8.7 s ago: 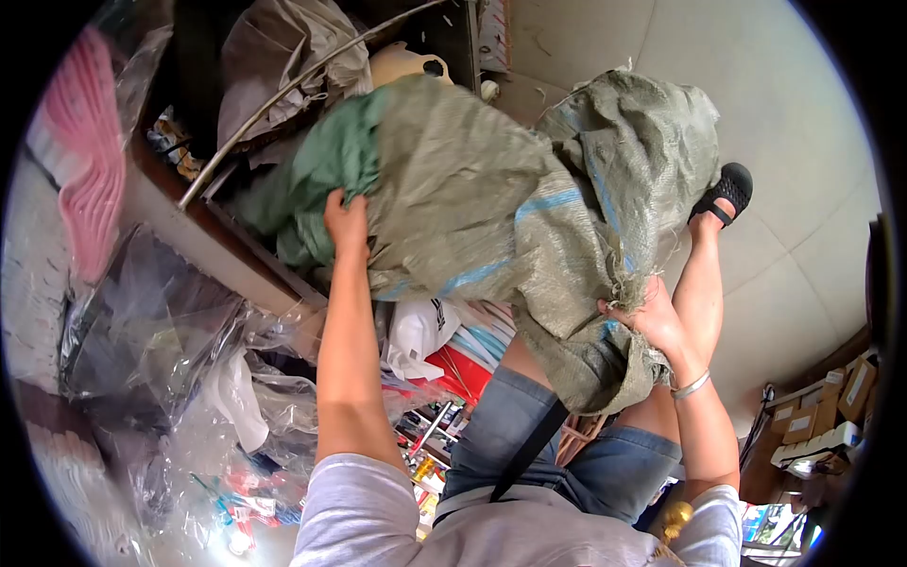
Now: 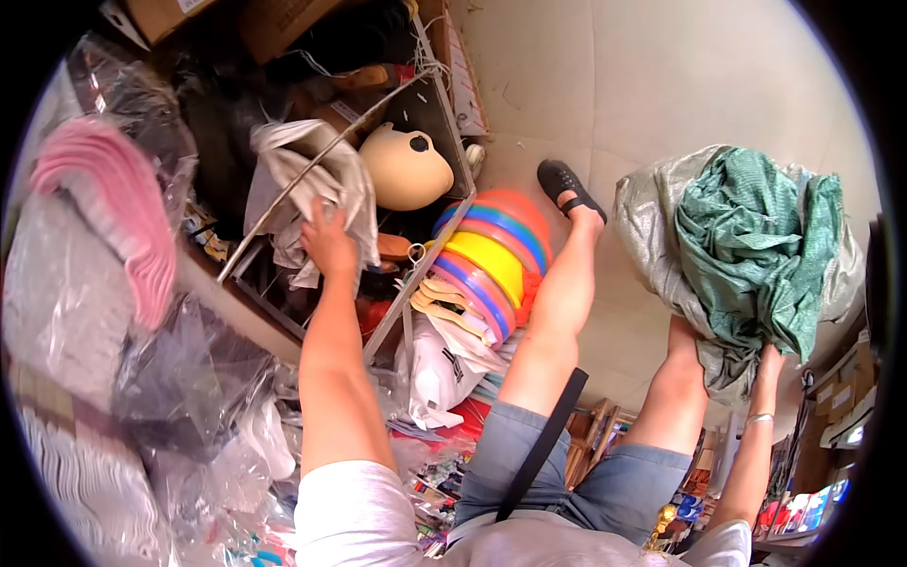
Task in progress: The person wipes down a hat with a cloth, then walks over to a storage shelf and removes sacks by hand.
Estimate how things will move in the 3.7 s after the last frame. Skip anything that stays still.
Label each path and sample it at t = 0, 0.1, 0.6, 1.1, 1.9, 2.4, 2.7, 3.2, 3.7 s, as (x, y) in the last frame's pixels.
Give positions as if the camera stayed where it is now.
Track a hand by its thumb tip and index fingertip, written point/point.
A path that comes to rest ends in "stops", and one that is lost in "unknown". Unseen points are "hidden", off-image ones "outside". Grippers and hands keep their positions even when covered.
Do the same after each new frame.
grey-green woven sack: hidden (656, 233) (644, 230) (650, 238) (749, 275) (807, 304) (818, 283) (819, 237) (802, 195)
green woven sack: hidden (754, 244) (748, 245) (752, 238) (784, 262) (804, 280) (795, 234) (769, 184) (726, 156)
white woven sack: (312, 191) (326, 192) (354, 219) (405, 224) (733, 255) (725, 178) (710, 182) (667, 154) (606, 112)
left hand: (338, 235)/(341, 217) (355, 242)/(362, 225) (390, 283)/(390, 279) (473, 334)/(472, 330) (707, 414)/(706, 408) (708, 307)/(719, 301) (705, 290)/(680, 226) (722, 270)/(684, 198) (646, 193)/(622, 166)

